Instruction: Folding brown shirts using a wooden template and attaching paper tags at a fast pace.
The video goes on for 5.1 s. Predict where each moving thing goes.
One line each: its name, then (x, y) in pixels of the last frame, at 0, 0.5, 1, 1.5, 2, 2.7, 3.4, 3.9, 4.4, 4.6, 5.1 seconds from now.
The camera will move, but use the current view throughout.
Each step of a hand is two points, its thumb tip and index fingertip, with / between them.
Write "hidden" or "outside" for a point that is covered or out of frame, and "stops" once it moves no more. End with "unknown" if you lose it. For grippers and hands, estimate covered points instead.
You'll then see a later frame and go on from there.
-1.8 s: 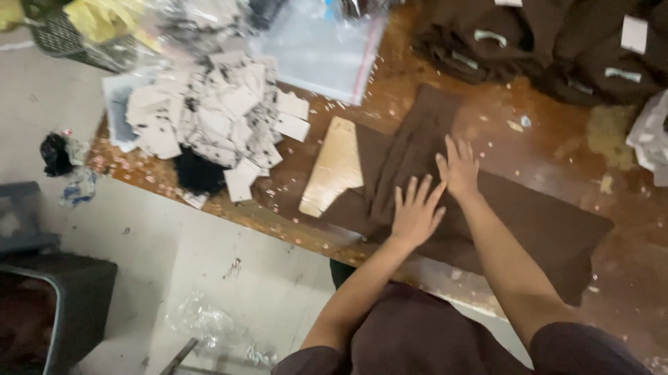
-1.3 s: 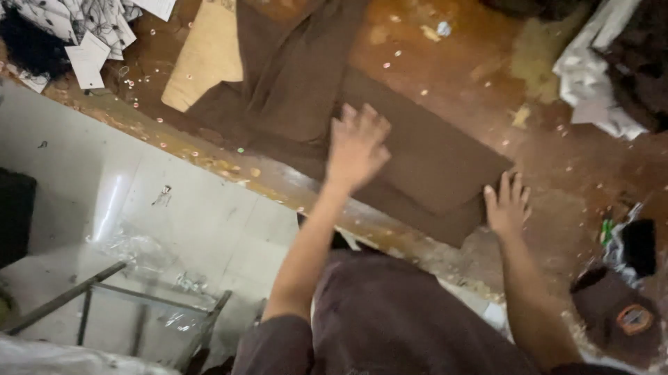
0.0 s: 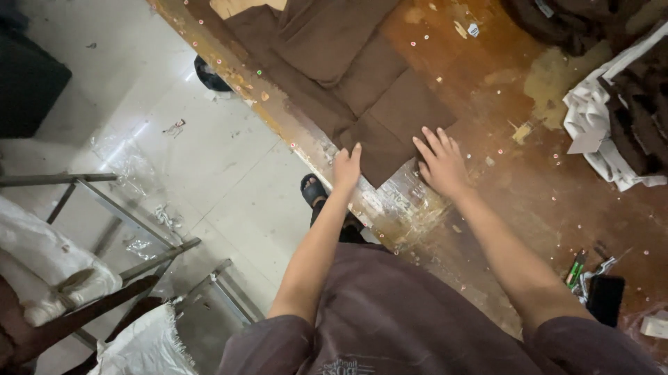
brown shirt: (350, 89) (334, 74) (293, 29) (300, 32) (325, 75) (341, 77) (339, 72) (295, 5) outside (298, 4) (292, 2)
square wooden folding board: (248, 5) (248, 5) outside outside (335, 121) (384, 130) (483, 143) stops
white paper tag: hidden hidden hidden hidden hidden hidden hidden hidden outside outside (262, 31)
left hand: (359, 141)/(351, 146) (363, 159)/(359, 128) outside/(223, 7) outside (271, 112)/(270, 102) (311, 119)/(308, 122) (305, 110)/(301, 115) (235, 17)/(233, 23) (222, 3)/(222, 12) (226, 6)/(227, 16) (236, 16)/(237, 18)
right hand: (423, 160)/(415, 137) (390, 122)/(388, 114) outside outside (350, 67)/(343, 56) (382, 145)/(382, 152) (376, 100)/(387, 72) outside outside outside (267, 28)/(273, 17)

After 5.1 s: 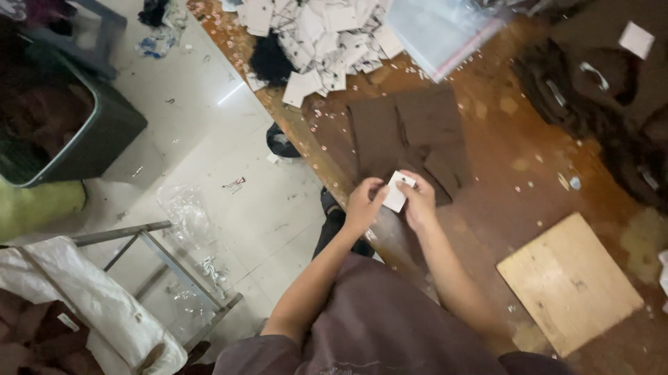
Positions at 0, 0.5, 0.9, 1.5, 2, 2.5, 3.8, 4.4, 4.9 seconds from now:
brown shirt: (407, 144) (407, 144) (407, 146) (413, 152) (417, 161) (417, 161) (417, 161) (417, 161) (414, 152)
white paper tag: (398, 192) (453, 222) (456, 229) (452, 236) (455, 238) hidden (414, 232) (411, 228) (406, 220)
left hand: (385, 188)/(380, 182) (422, 225)/(420, 222) (412, 204)/(410, 200) (421, 204)/(421, 203) (414, 187)/(414, 187) (418, 190)/(408, 171) (424, 215)/(432, 193) (426, 210)/(428, 193) (405, 206)/(408, 194)
right hand: (398, 183)/(402, 172) (490, 212)/(495, 208) (428, 220)/(431, 219) (418, 204)/(428, 203) (422, 226)/(423, 216) (433, 226)/(432, 219) (425, 211)/(425, 209) (425, 210)/(424, 207) (405, 224)/(414, 221)

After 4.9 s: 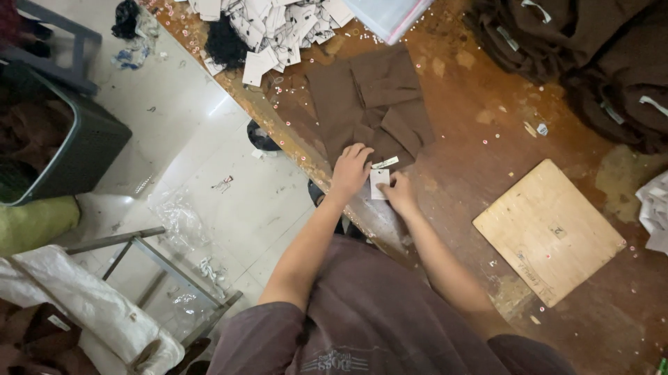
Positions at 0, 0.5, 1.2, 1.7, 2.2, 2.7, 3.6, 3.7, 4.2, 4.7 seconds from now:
brown shirt: (371, 107) (365, 110) (396, 161) (409, 188) (650, 257) outside outside outside outside outside
white paper tag: (380, 184) (364, 139) (377, 178) (389, 202) (607, 267) outside outside outside outside outside
left hand: (370, 165)/(372, 152) (361, 167)/(362, 154) (373, 196)/(350, 161) (390, 205)/(367, 169) (611, 273)/(592, 215) outside outside outside outside outside
right hand: (377, 187)/(386, 184) (387, 114)/(389, 92) (411, 199)/(429, 191) (438, 202)/(446, 203) outside outside outside outside outside outside

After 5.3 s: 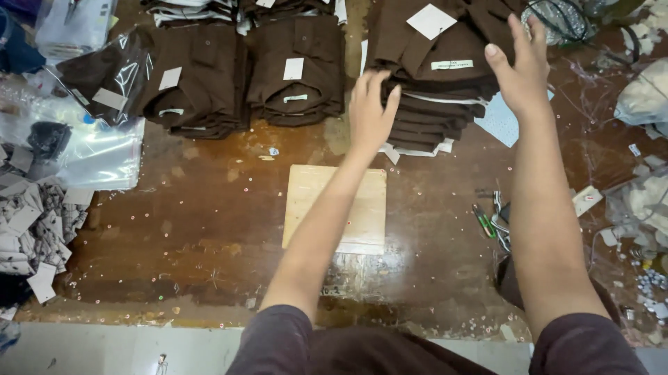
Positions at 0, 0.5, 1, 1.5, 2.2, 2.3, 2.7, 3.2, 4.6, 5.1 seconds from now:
brown shirt: (444, 36) (443, 27) outside outside outside outside outside outside outside outside
white paper tag: (431, 22) (426, 19) (407, 12) outside outside outside outside outside hidden hidden
stack of folded brown and white shirts: (428, 99) (427, 93) (423, 83) outside outside outside outside outside outside outside
left hand: (396, 88)/(388, 74) (446, 87)/(495, 39) (440, 63)/outside outside outside outside outside outside unknown
right hand: (494, 42)/(513, 13) (414, 149)/(446, 137) (417, 100)/(430, 92) (418, 49)/(428, 37) (422, 44)/(429, 28) (438, 42)/(442, 30) (425, 41)/(420, 45) (433, 54)/(429, 53) (380, 30)/(389, 26) (409, 27)/(413, 28)

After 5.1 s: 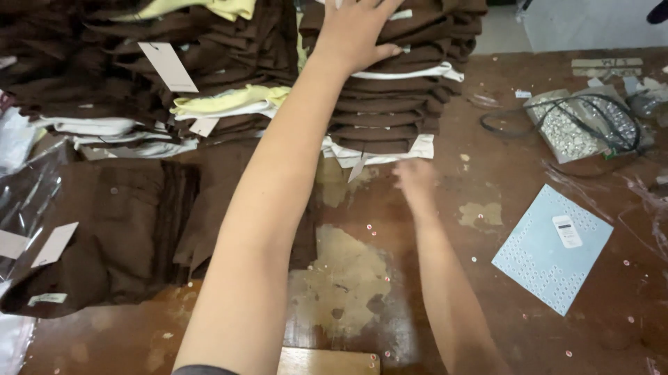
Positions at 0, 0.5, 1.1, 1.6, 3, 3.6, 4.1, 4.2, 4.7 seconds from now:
brown shirt: (394, 32) (388, 29) (378, 25) (330, 13) hidden hidden hidden hidden hidden
right hand: (400, 158)/(406, 154) outside/(431, 1) (459, 11)/(444, 3) (365, 328)/(371, 305) unknown

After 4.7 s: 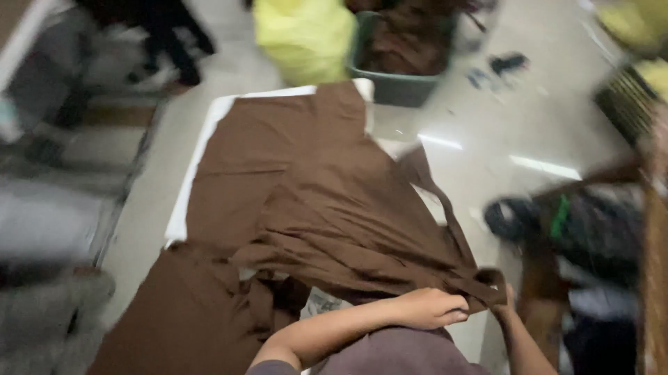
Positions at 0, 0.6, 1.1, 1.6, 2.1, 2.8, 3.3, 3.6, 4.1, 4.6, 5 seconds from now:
brown shirt: (350, 214) outside outside outside outside outside outside outside outside stops
left hand: (465, 326)/(468, 322) outside outside outside outside outside outside outside outside outside (608, 355)/(619, 345)
right hand: (476, 300)/(473, 298) outside outside outside outside outside outside unknown

